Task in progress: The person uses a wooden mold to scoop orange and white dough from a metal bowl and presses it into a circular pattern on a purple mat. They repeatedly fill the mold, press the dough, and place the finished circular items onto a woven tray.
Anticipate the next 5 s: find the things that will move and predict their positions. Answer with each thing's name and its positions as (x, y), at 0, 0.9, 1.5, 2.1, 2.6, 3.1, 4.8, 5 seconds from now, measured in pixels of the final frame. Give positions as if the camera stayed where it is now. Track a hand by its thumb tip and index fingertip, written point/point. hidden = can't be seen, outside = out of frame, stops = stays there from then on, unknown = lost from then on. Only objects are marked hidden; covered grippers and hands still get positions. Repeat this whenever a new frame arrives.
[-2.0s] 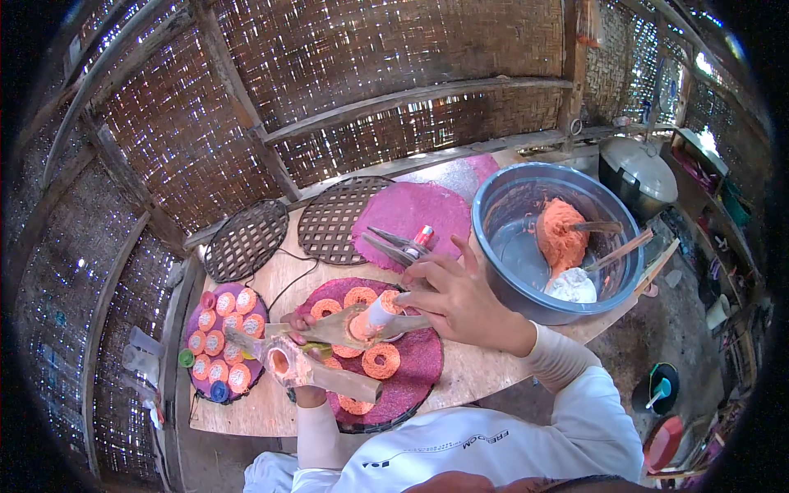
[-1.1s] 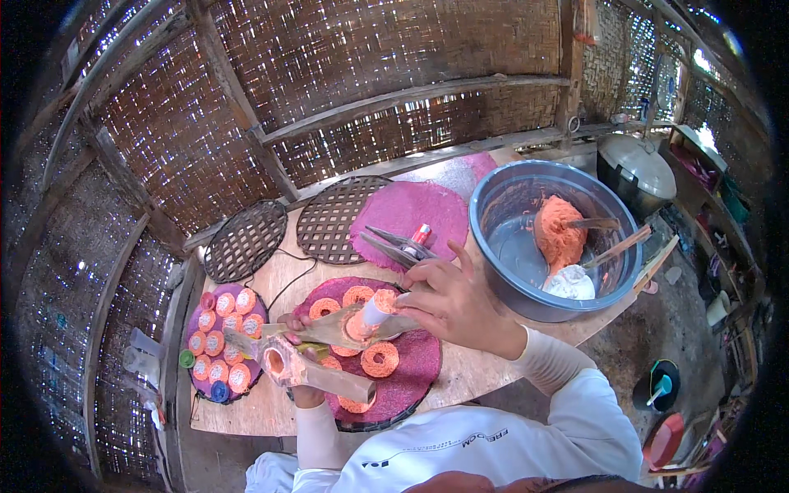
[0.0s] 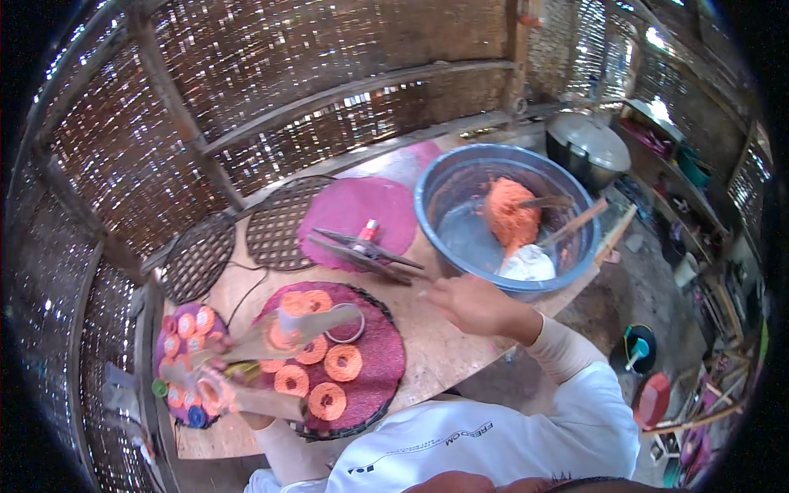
wooden press mold with brass barrel: (219, 392) (219, 382) (231, 393) (247, 363) (344, 279) (351, 263) (256, 299) (268, 293)
wooden plunger with white shaft: (284, 333) (259, 305) (257, 312) (273, 292) (331, 242) (337, 232) (357, 301) (381, 320)
wooden spatula for orange dough: (542, 202) (556, 196) (533, 157) (532, 197) (489, 237) (401, 280) (555, 220) (555, 220)
left hand: (235, 375)/(223, 368) (228, 352)/(199, 345) (234, 361)/(197, 352) (259, 343)/(232, 336) (370, 272)/(346, 253) (368, 251)/(345, 234) (279, 298)/(263, 273) (290, 293)/(284, 260)
right hand: (436, 307)/(435, 302) (531, 201)/(534, 201) (517, 176)/(521, 170) (513, 215)/(517, 211) (528, 238)/(527, 233) (428, 298)/(410, 272) (419, 262)/(388, 276) (414, 278)/(368, 327)

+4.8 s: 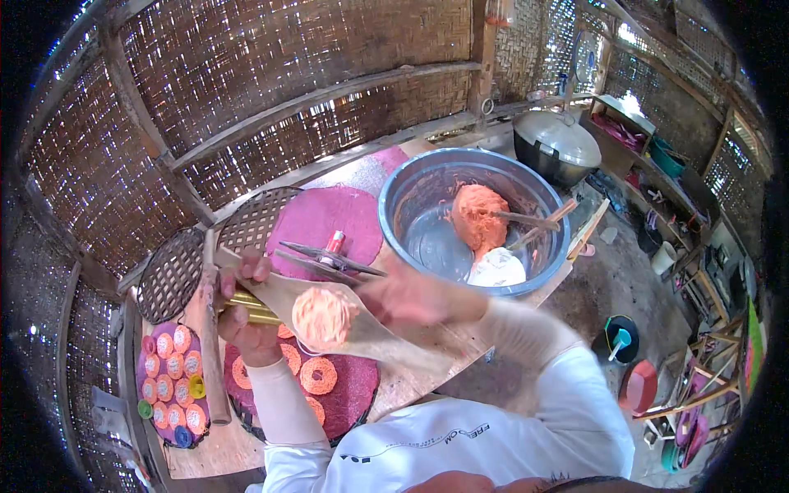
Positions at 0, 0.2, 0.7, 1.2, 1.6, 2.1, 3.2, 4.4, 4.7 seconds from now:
wooden press mold with brass barrel: (224, 318) (236, 311) (272, 356) (305, 382) (264, 329) (321, 286) (347, 299) (306, 375) (313, 373)
wooden plunger with white shaft: (323, 317) (348, 335) (347, 310) (315, 361) (278, 301) (293, 251) (353, 269) (311, 353) (319, 354)
left hand: (246, 317)/(229, 292) (257, 310)/(250, 277) (315, 356)/(291, 339) (339, 391)/(317, 373) (247, 413)/(222, 416) (337, 430)/(343, 435) (279, 441)/(269, 442) (215, 355)/(234, 364) (228, 354)/(244, 364)
right hand: (384, 274)/(355, 288) (380, 291)/(335, 343) (351, 337)/(340, 262) (334, 402)/(308, 332) (321, 349)/(306, 347) (286, 291)/(277, 274) (395, 328)/(372, 316) (344, 345)/(374, 355) (345, 344)/(383, 358)

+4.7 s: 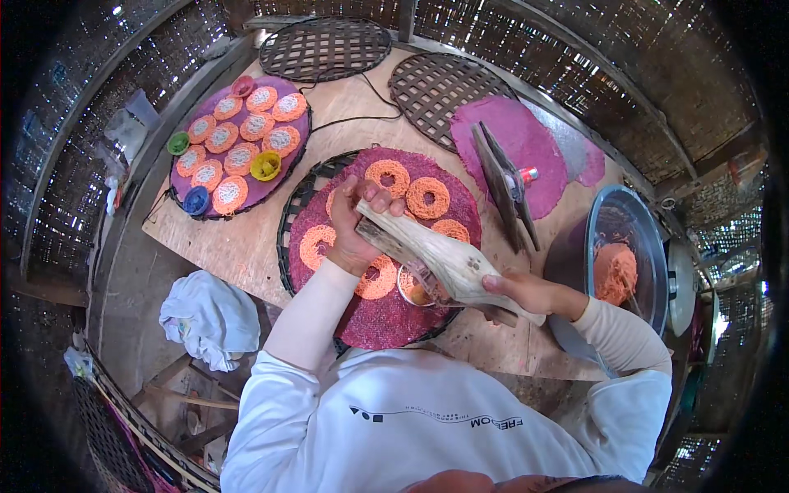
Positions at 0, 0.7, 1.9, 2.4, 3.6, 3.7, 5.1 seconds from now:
wooden press mold with brass barrel: (425, 274) (418, 266) (294, 270) (270, 290) (375, 326) (376, 327) (407, 317)
wooden plunger with white shaft: (451, 263) (431, 253) (286, 230) (260, 256) (394, 312) (395, 312) (433, 300)
white shaping ring: (419, 283) (419, 283) (424, 285) (389, 330) stops
left hand: (348, 174)/(360, 200) (326, 162)/(333, 192) (309, 258)/(286, 233) (292, 286)/(274, 264) (269, 238)/(280, 269) (270, 239)/(280, 269) (317, 308)/(368, 245)
right hand: (483, 277)/(483, 312) (458, 274)/(480, 297) (429, 304)/(425, 238) (413, 347)/(377, 296) (428, 325)/(450, 335) (427, 325)/(452, 338) (467, 330)/(489, 337)

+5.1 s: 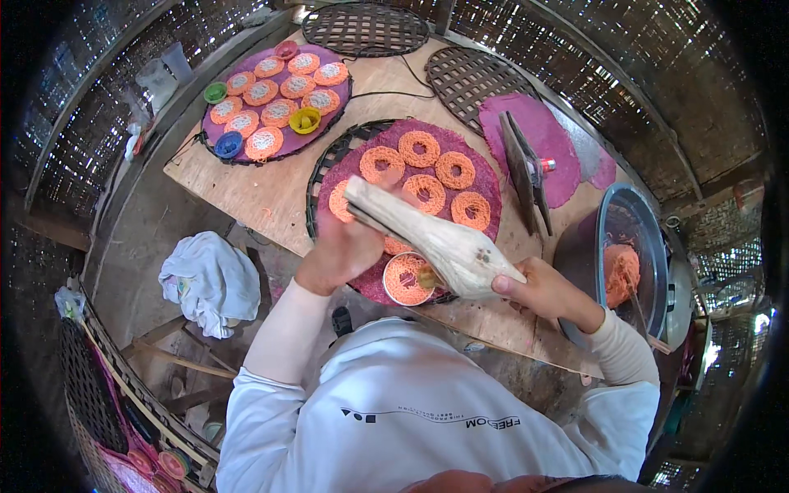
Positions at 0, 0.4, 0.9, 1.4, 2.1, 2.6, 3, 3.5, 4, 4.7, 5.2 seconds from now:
wooden press mold with brass barrel: (432, 269) (378, 238) (280, 227) (247, 234) (409, 226) (324, 262) (182, 267) (166, 246) (177, 210) (327, 134) (332, 155)
wooden plunger with white shaft: (459, 254) (376, 199) (279, 195) (236, 203) (470, 226) (601, 230) (300, 118) (208, 144) (226, 120) (404, 61) (394, 82)
wooden spatula for orange dough: (635, 304) (635, 304) (635, 304) (635, 304) (635, 304) (635, 304) (635, 304) (635, 304) (635, 304) (655, 310) (669, 256)
white shaping ring: (409, 279) (410, 278) (409, 274) (350, 251) stops
left hand: (360, 228)/(410, 185) (407, 236)/(394, 203) (311, 216)/(302, 204) (266, 214)/(255, 206) (438, 248)/(460, 201) (354, 294)/(354, 259) (196, 245)/(185, 177) (162, 205)/(142, 192) (184, 175)/(162, 159) (349, 100)/(334, 76) (355, 112)/(340, 89)
right hand: (492, 280)/(506, 300) (416, 303)/(424, 249) (410, 299)/(424, 225) (353, 280)/(355, 217) (484, 52)/(472, 55) (688, 163)/(678, 150) (365, 236)/(361, 233) (359, 285)/(357, 277) (437, 264)/(431, 247) (637, 286)/(635, 291) (646, 254)/(649, 255)

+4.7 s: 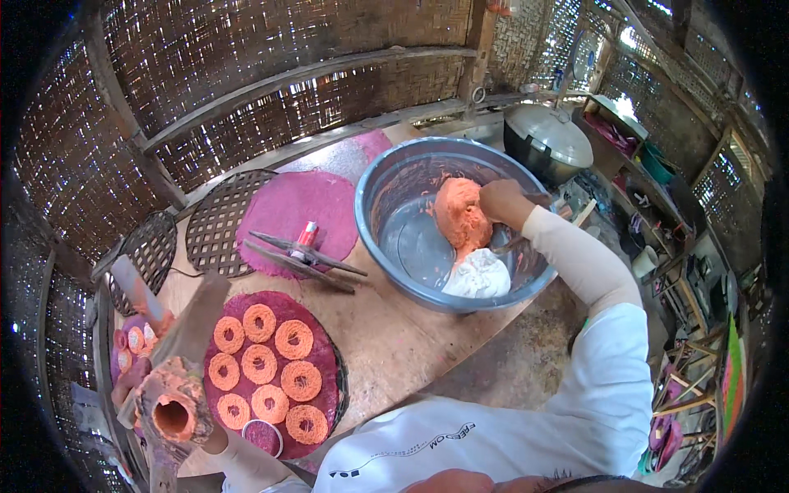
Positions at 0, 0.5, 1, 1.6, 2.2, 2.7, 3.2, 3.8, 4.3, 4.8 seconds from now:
wooden press mold with brass barrel: (173, 404) (187, 413) (193, 391) (188, 412) (281, 302) (289, 286) (242, 304) (176, 298) (140, 383) (175, 375)
wooden plunger with white shaft: (153, 314) (167, 328) (177, 306) (163, 333) (234, 253) (233, 253) (207, 266) (222, 261) (267, 369) (329, 338)
wooden spatula for orange dough: (520, 201) (484, 147) (475, 178) (467, 183) (431, 221) (350, 312) (323, 293) (497, 205) (483, 210) (483, 210)
left hand: (159, 375)/(140, 370) (169, 375)/(150, 372) (175, 362)/(156, 358) (186, 364)/(166, 359) (265, 281)/(254, 267) (307, 282)/(278, 263) (260, 284)/(254, 285) (201, 287)/(183, 278) (138, 377)/(145, 365) (191, 367)/(185, 360)
right hand: (486, 203)/(491, 204) (468, 166)/(473, 162) (457, 199)/(459, 198) (442, 198)/(447, 196) (462, 221)/(460, 217) (355, 322)/(337, 295) (377, 313)/(373, 295) (485, 204)/(486, 203) (345, 290)/(325, 275) (347, 303)/(300, 323)

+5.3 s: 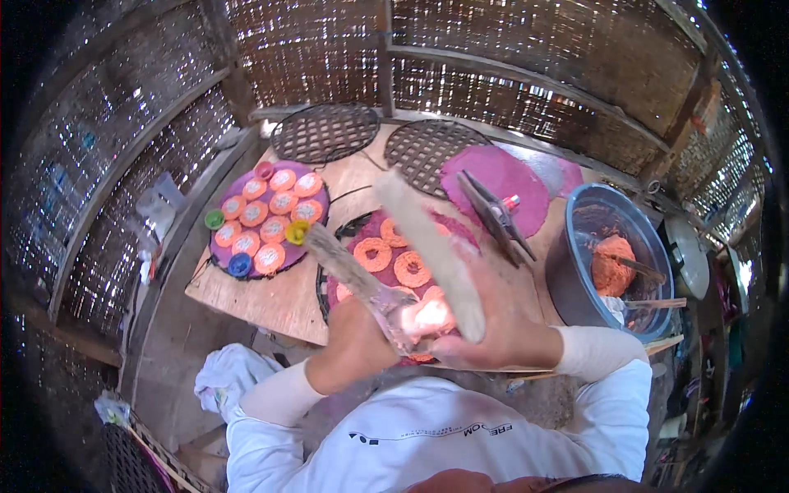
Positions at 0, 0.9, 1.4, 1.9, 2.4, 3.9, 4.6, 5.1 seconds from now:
wooden press mold with brass barrel: (392, 314) (346, 311) (351, 319) (351, 311) (357, 321) (286, 311) (265, 314) (261, 311)
wooden plunger with white shaft: (444, 277) (371, 285) (371, 300) (370, 296) (372, 304) (278, 280) (254, 283) (252, 280)
white shaping ring: (367, 330) (367, 330) (367, 330) (367, 330) (367, 330) (367, 330) (366, 329) (394, 305)
left hand: (426, 338)/(411, 308) (256, 247)/(283, 241) (271, 262)/(286, 270) (272, 253)/(282, 271) (271, 267)/(289, 268) (310, 300)/(286, 284) (288, 306)/(262, 287) (284, 303)/(263, 284)
right hand: (438, 346)/(458, 241) (414, 293)/(415, 322) (405, 308)/(428, 332) (396, 308)/(427, 315) (404, 315)/(435, 326) (397, 340)/(387, 319) (375, 347)/(373, 293) (403, 330)/(411, 269)

